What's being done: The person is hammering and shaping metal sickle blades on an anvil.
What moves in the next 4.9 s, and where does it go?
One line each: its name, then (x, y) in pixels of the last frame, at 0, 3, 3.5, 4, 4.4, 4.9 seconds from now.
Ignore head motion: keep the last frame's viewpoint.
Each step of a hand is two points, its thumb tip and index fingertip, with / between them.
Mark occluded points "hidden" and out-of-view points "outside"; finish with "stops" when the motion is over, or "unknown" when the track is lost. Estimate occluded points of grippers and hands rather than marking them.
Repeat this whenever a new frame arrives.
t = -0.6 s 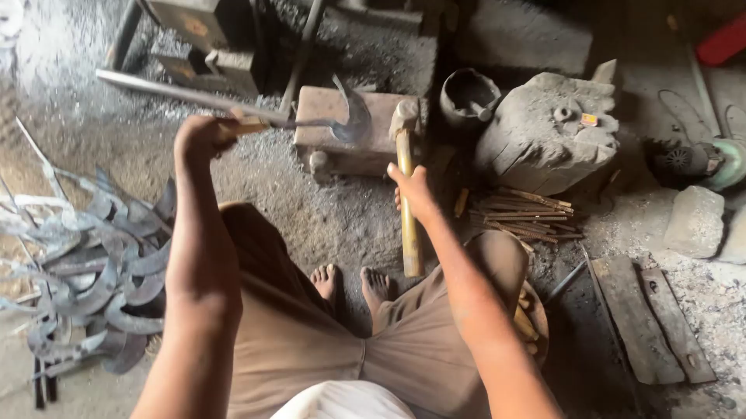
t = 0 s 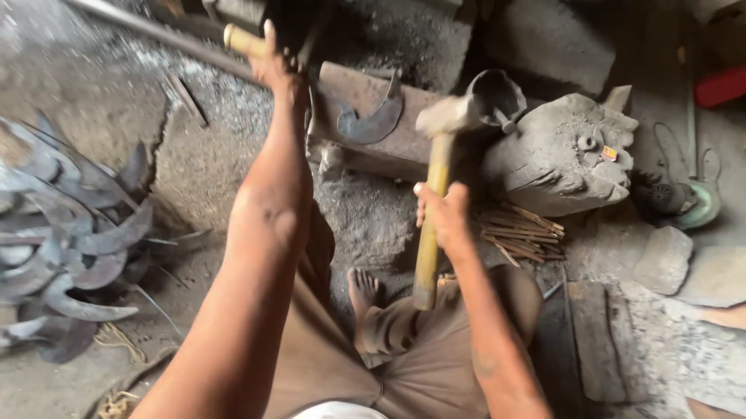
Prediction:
yellow-handled hammer: (437, 186) (432, 153) (408, 196) (412, 190) (528, 145) (519, 124)
sickle with wooden handle: (332, 105) hidden hidden hidden (344, 139) (333, 136)
right hand: (420, 185)/(429, 188) (424, 188)/(429, 191) (400, 217)/(407, 218) (410, 211)/(416, 218) (471, 153)/(480, 158) (469, 135)/(470, 147)

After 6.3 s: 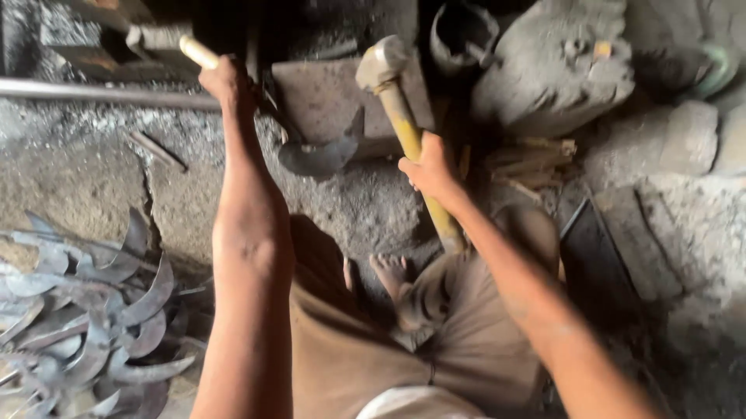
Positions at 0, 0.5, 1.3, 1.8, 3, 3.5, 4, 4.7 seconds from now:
yellow-handled hammer: (408, 130) (403, 142) (344, 103) stops
sickle with wooden handle: (289, 130) (273, 111) (86, 231) (139, 396) hidden hidden hidden hidden
curved steel sickle blade: (131, 371) (131, 371) (131, 371) (131, 371) (131, 371) (48, 371) outside outside
left hand: (232, 54)/(230, 61) (221, 26)/(221, 41) (106, 214)/(69, 218) outside (121, 319)/(132, 323) (111, 297)/(122, 293) (71, 353)/(80, 351) outside/(1, 383)
right hand: (399, 164)/(410, 151) (393, 157)/(401, 152) (388, 53)/(396, 52) (379, 62)/(385, 62) (375, 60)/(381, 58) (377, 65)/(382, 61) (377, 72)/(382, 68) (374, 72)/(376, 70)

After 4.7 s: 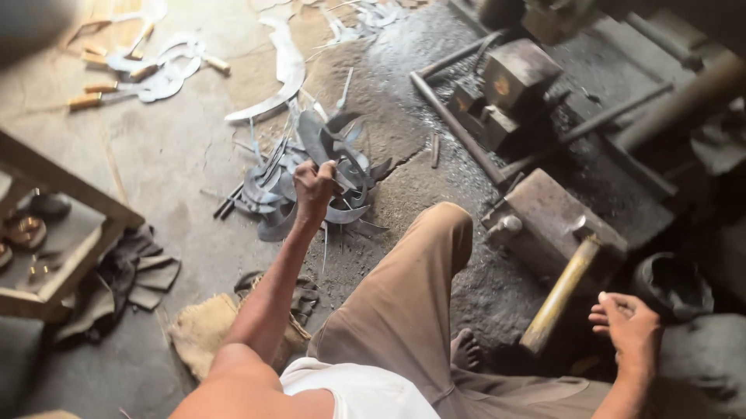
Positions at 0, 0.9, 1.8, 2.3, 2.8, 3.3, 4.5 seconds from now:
yellow-handled hammer: (565, 283) (568, 306) outside (723, 279) (644, 264) (572, 307) outside
curved steel sickle blade: (315, 137) (565, 240) (554, 240) (550, 241) (548, 238) (538, 256) (580, 283)
left hand: (330, 162)/(333, 175) (511, 278)/(521, 267) (536, 282)/(523, 291) (537, 283)/(518, 292) (530, 282)/(509, 281) (522, 291)/(506, 289) (524, 302)/(556, 298)
right hand: (603, 296)/(602, 298) (550, 307)/(548, 312) (677, 304)/(680, 312) (623, 292)/(638, 297) (595, 288)/(610, 296) (551, 329)/(573, 330) (720, 327)/(716, 343)

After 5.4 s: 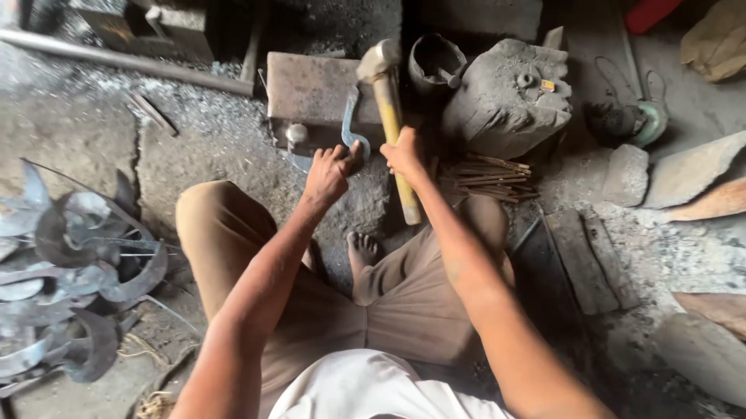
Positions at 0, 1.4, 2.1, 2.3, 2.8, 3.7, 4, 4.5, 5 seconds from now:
yellow-handled hammer: (392, 122) (433, 116) (430, 121) (407, 137) (413, 145) (439, 100) (541, 40) (411, 138) (412, 114)
curved steel sickle blade: (351, 136) (343, 164) (351, 174) (347, 172) (317, 142) (351, 139) (355, 127) (351, 140) (332, 119)
left hand: (339, 170)/(357, 142) (336, 183)/(338, 160) (343, 197)/(346, 171) (341, 193)/(341, 169) (319, 146)/(325, 156) (336, 145)/(346, 143) (341, 147)/(349, 146) (339, 147)/(349, 144) (333, 127)/(339, 132)
right hand: (389, 149)/(397, 146) (413, 116)/(429, 116) (411, 127)/(424, 128) (399, 148)/(413, 139) (402, 152)/(411, 153) (421, 112)/(433, 110) (449, 75)/(471, 68) (401, 160)/(410, 157) (399, 133)/(407, 131)

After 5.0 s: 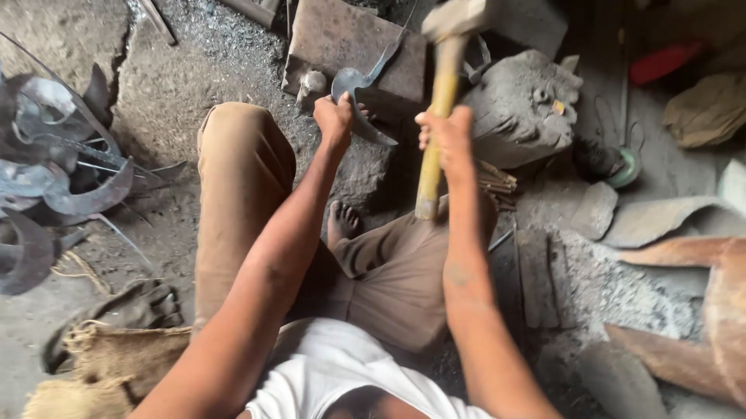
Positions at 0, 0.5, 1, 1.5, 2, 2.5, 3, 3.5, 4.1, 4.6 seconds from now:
yellow-handled hammer: (443, 99) (410, 93) (427, 138) (466, 126) (456, 124) (443, 131) (435, 137) (436, 140) (489, 179) (489, 179)
curved steel sickle blade: (349, 81) (352, 80) (340, 83) (340, 154) (350, 164) (357, 166) (369, 163) (333, 142) (334, 140) (292, 141)
left hand: (348, 90)/(352, 97) (346, 95)/(343, 102) (333, 94)/(328, 96) (340, 158)/(342, 159) (344, 178)/(346, 167) (346, 185)/(350, 159) (363, 182)/(367, 156) (303, 131)/(328, 146) (310, 122)/(336, 122) (261, 119)/(294, 134)
right hand: (424, 114)/(433, 115) (427, 104)/(435, 106) (398, 142)/(407, 144) (419, 131)/(431, 127) (414, 134)/(428, 126) (409, 139)/(423, 130) (410, 148)/(419, 143) (404, 133)/(418, 136) (481, 272)/(474, 278) (444, 278)/(450, 276)

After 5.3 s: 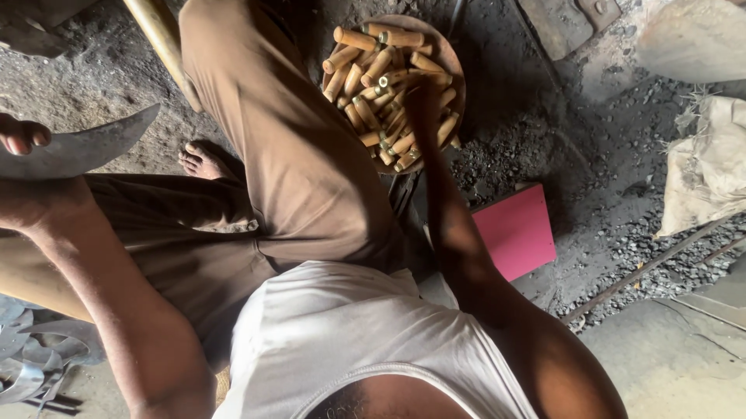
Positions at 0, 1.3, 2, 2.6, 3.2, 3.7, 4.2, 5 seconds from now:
yellow-handled hammer: (157, 41) (157, 41) (157, 41) (157, 41) (157, 41) outside outside outside
curved steel sickle blade: (52, 154) (203, 220) (218, 194) (217, 176) (16, 137) outside (19, 11) hidden
short wooden handle: (417, 87) outside outside outside outside outside outside outside
left hand: outside/(2, 154) (133, 237)/(198, 253) (165, 212)/(188, 242) (179, 197)/(226, 216) outside outside outside outside
right hand: (401, 105)/(407, 100) outside outside outside outside outside outside outside

